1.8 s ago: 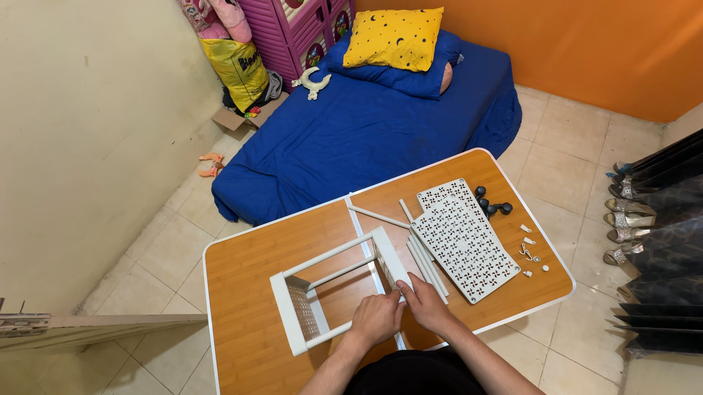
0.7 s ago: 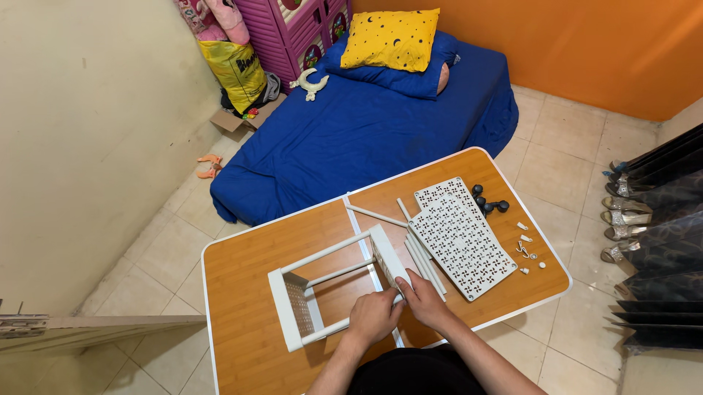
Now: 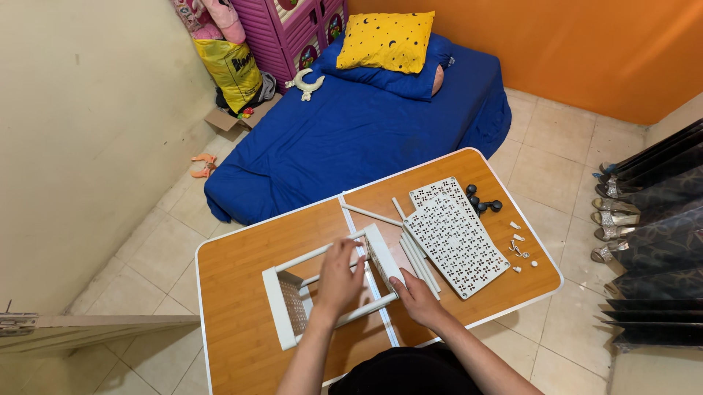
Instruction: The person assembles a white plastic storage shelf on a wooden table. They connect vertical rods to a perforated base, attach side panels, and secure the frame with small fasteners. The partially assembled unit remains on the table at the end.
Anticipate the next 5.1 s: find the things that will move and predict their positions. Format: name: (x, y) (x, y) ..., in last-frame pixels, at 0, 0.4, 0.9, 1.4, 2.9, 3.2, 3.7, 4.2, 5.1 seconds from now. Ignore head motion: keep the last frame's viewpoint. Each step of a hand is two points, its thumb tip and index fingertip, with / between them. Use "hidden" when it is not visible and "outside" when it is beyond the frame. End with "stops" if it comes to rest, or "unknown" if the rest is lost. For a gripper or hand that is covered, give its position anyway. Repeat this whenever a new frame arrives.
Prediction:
left hand: (364, 258)/(360, 247) (363, 246)/(355, 229) (354, 244)/(354, 230) (352, 244)/(355, 234) (388, 314)/(397, 297) (384, 333)/(397, 319) (356, 291)/(336, 285) (387, 282)/(381, 285) (361, 276)/(333, 282)
right hand: (392, 279)/(388, 277) (393, 278)/(391, 279) (393, 280)/(393, 277) (393, 283)/(392, 275) (405, 317)/(407, 303) (401, 313)/(404, 302) (397, 311)/(400, 309) (393, 310)/(399, 314) (393, 313)/(397, 316)

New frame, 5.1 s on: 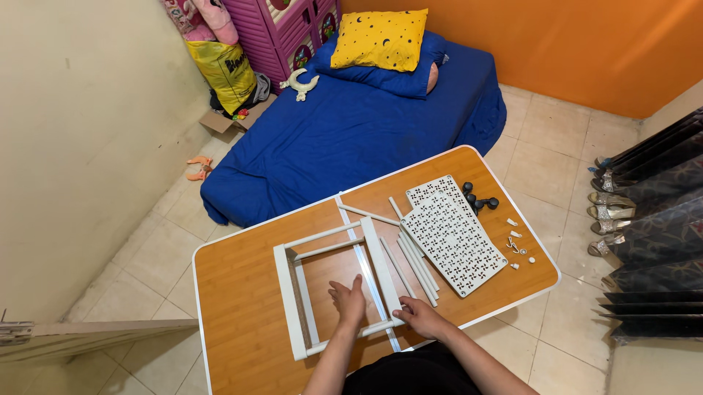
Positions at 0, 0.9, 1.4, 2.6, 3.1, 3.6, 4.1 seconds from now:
left hand: (360, 276)/(331, 282) (399, 292)/(379, 288) (396, 291)/(368, 287) (389, 290)/(373, 283) (378, 282)/(347, 275) (375, 279)/(349, 277) (397, 310)/(388, 293)

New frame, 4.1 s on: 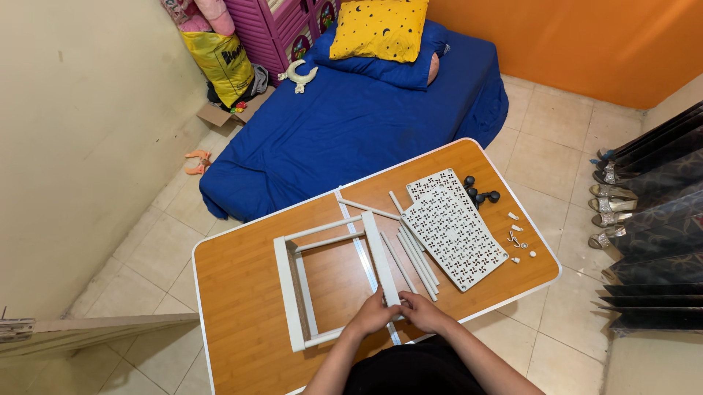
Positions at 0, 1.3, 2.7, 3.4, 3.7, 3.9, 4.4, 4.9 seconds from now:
white perforated tray with four rods attached: (295, 293) (294, 297) (293, 299) (295, 297) (294, 299) (294, 297) (293, 299) (284, 308)
left hand: (399, 307)/(390, 290) (393, 323)/(388, 321) (395, 323)/(389, 322) (394, 323)/(387, 322) (393, 323)/(388, 322) (395, 327)/(388, 325) (395, 326)/(387, 325) (373, 306)/(368, 308)
right hand: (397, 309)/(392, 306) (393, 305)/(398, 312) (394, 305)/(398, 312) (394, 304)/(399, 312) (394, 305)/(400, 313) (397, 303)/(399, 308) (396, 303)/(401, 310) (406, 298)/(414, 280)

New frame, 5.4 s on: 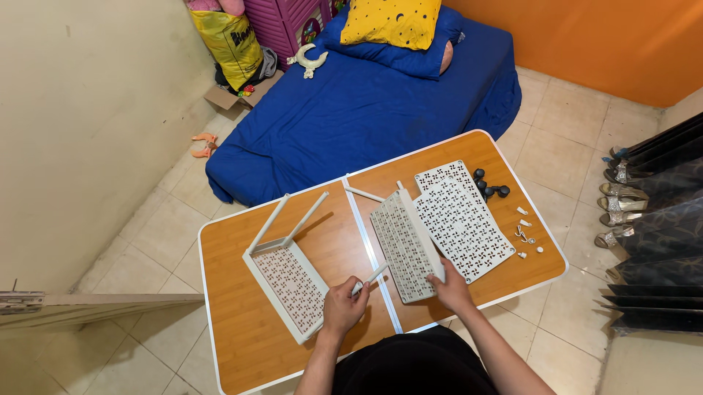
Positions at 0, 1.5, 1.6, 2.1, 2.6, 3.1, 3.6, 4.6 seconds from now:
white perforated tray with four rods attached: (290, 289) (355, 261) (360, 260) (372, 255) (366, 246) (362, 245) (347, 255) (336, 281)
white perforated shelf tray: (406, 246) (454, 226) (455, 227) (453, 227) (456, 222) (463, 221) (462, 226) (462, 226)
left hand: (368, 284)/(359, 292) (375, 273)/(373, 292) (373, 273)/(371, 292) (368, 275)/(371, 290) (362, 279)/(368, 293) (363, 287)/(362, 288) (354, 302)/(352, 303) (313, 298)/(301, 278)
right hand: (429, 275)/(438, 258) (497, 238)/(506, 232) (497, 238)/(508, 231) (496, 240)/(506, 230) (497, 242)/(509, 229) (495, 240)/(504, 223) (426, 272)/(424, 253) (389, 289)/(392, 298)

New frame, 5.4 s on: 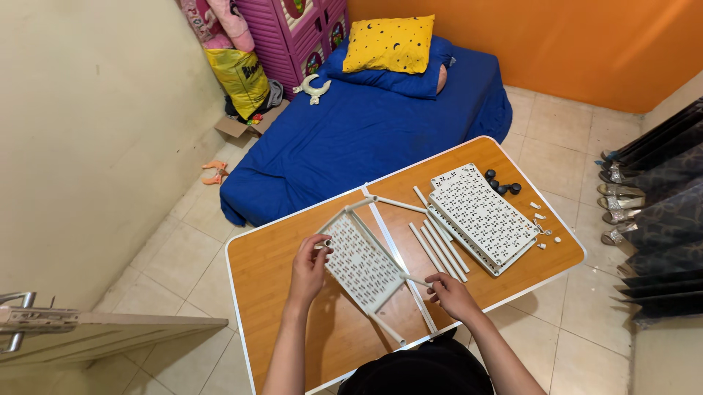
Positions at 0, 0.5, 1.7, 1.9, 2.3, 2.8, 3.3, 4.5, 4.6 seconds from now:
white perforated tray with four rods attached: (360, 260) (347, 258) (346, 265) (347, 264) (341, 278) (347, 274) (354, 276) stops
left hand: (325, 249)/(330, 240) (358, 298)/(363, 288) (410, 305)/(405, 287) (406, 306)/(399, 291) (337, 280)/(328, 260) (348, 298)/(345, 275) (369, 296)/(359, 264) (371, 282)/(338, 259) (371, 282)/(336, 258)
right hand: (435, 281)/(427, 281) (436, 283)/(449, 285) (405, 298)/(394, 292) (408, 298)/(394, 288) (419, 309)/(400, 305) (444, 277)/(429, 270) (382, 308)/(374, 294) (383, 314)/(378, 303) (386, 309)/(378, 296)

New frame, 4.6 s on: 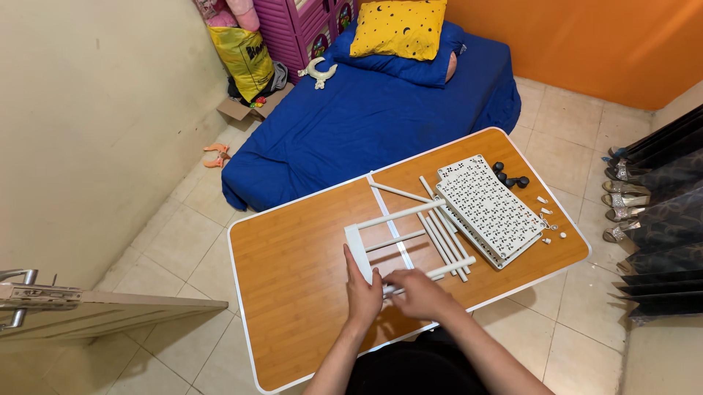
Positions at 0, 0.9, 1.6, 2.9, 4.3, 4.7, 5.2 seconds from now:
left hand: (375, 269)/(342, 244) (374, 267)/(342, 242) (377, 266)/(346, 240) (398, 267)/(397, 277) (396, 268)/(394, 282) stops
right hand: (389, 296)/(382, 283) (471, 237)/(461, 231) (447, 255)/(455, 272) (415, 261)/(424, 269) (420, 263)/(429, 278) (420, 263)/(432, 280) (413, 265)/(421, 277)

